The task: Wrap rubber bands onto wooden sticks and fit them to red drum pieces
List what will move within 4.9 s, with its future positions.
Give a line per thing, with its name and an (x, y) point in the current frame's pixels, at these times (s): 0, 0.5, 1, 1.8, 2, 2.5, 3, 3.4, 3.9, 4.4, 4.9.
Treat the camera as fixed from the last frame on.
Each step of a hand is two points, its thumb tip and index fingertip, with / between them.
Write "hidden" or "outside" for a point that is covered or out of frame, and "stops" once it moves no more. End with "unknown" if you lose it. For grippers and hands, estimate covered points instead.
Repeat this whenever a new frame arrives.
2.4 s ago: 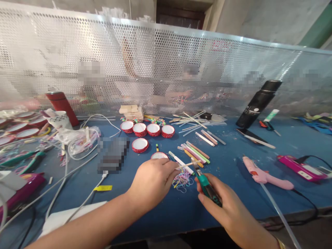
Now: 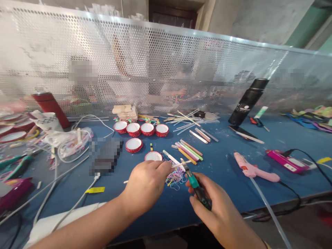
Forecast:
green-handled cutting pliers: (196, 186) (197, 189) (196, 187) (198, 189) (197, 189) (197, 191) (202, 188) (217, 169) (236, 175) stops
thin wooden stick: (157, 172) (158, 173) (158, 173) (159, 174) (157, 173) (159, 175) (154, 168) (154, 169) (159, 172) (157, 181) (160, 177)
left hand: (170, 169)/(168, 172) (167, 171)/(168, 176) (171, 170)/(168, 173) (170, 170)/(169, 175) (166, 169)/(168, 175) (164, 172)/(169, 177) (162, 165)/(163, 171) (168, 164)/(168, 167) (172, 170)/(171, 175) (180, 182)/(179, 186) (180, 184)/(188, 182)
right hand: (192, 194)/(187, 176) (193, 196)/(187, 176) (192, 194)/(187, 177) (192, 192)/(187, 178) (191, 193)/(187, 176) (192, 193)/(188, 178) (199, 194)/(193, 170) (213, 170)/(220, 160) (201, 168)/(197, 168) (188, 176)/(188, 194) (199, 179)/(192, 186)

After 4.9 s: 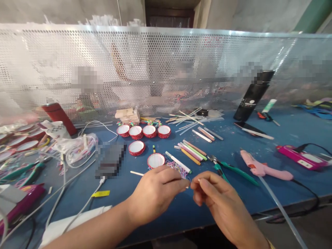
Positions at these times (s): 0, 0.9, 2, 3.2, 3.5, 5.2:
thin wooden stick: (162, 180) (182, 156) (181, 161) stops
short wooden stick piece: hidden hidden (185, 183) (176, 171) (176, 171) (173, 169)
pink hot glue gun: (260, 169) (260, 169) (260, 169) (308, 156) (297, 171) hidden
left hand: (181, 186)/(190, 183) (182, 183)/(188, 174) (184, 188)/(187, 183) (180, 176)/(176, 171) (178, 176)/(176, 173) (171, 173)/(173, 168)
right hand: (200, 181)/(195, 187) (199, 164)/(199, 166) (189, 182)/(184, 197) (292, 158)/(278, 149) (297, 174)/(255, 166) unknown

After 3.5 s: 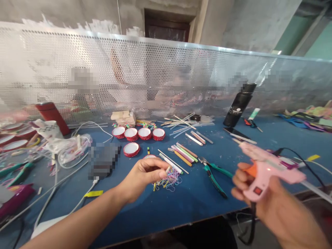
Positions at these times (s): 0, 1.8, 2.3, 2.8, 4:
short wooden stick piece: (168, 169) (166, 168) (166, 168) (162, 161) (150, 146)
pink hot glue gun: (267, 168) hidden hidden (238, 199) (248, 166)
left hand: (170, 173)/(169, 171) (164, 170)/(166, 168) (164, 170)/(166, 168) (162, 163)/(164, 161) (150, 146)/(153, 146)

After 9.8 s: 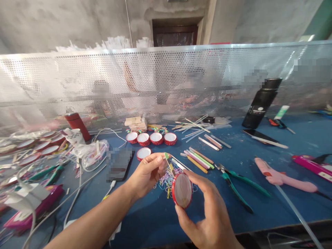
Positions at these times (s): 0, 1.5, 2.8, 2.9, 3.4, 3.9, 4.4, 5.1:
short wooden stick piece: (165, 156) (163, 152) (164, 152) (164, 152) (165, 152) (165, 151) (166, 151) (172, 148)
red drum piece with stick: (182, 190) (178, 182) (179, 182) (179, 181) (179, 182) (179, 181) (180, 181) (184, 177)
left hand: (164, 156)/(170, 157) (163, 151)/(169, 153) (162, 150)/(170, 152) (161, 149)/(170, 152) (161, 150)/(165, 155) (160, 150)/(166, 156) (160, 148)/(166, 155) (176, 173)/(169, 186)
right hand: (182, 199)/(189, 177) (173, 189)/(183, 172) (174, 188)/(184, 172) (174, 188)/(184, 173) (173, 188)/(185, 173) (174, 186)/(185, 171) (174, 186)/(186, 170) (178, 182)/(190, 165)

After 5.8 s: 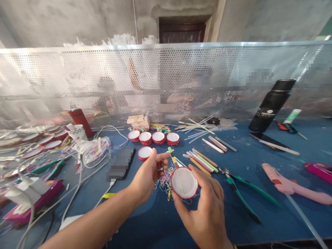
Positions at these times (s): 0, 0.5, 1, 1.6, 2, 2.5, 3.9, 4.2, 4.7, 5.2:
short wooden stick piece: (170, 150) (169, 151) (169, 151) (174, 149) (173, 147) (172, 127) hidden hidden hidden hidden
red drum piece with stick: (184, 182) (182, 182) (182, 182) (186, 180) (185, 180) (181, 150) (172, 138) (167, 139) stops
left hand: (158, 147)/(171, 156) (155, 145)/(169, 156) (156, 144)/(170, 155) (179, 167)/(172, 182) (180, 169)/(172, 185) (163, 152)/(172, 171) (172, 162)/(180, 178) (174, 167)/(181, 180) (176, 170)/(181, 181) (178, 172)/(179, 185)
right hand: (176, 188)/(192, 169) (175, 188)/(187, 171) (175, 187)/(187, 169) (178, 185)/(193, 166) (177, 186)/(188, 167) (177, 156)/(187, 139) (171, 138)/(176, 129) (175, 125)/(180, 115) (181, 127)/(184, 118) (168, 141)/(175, 130)

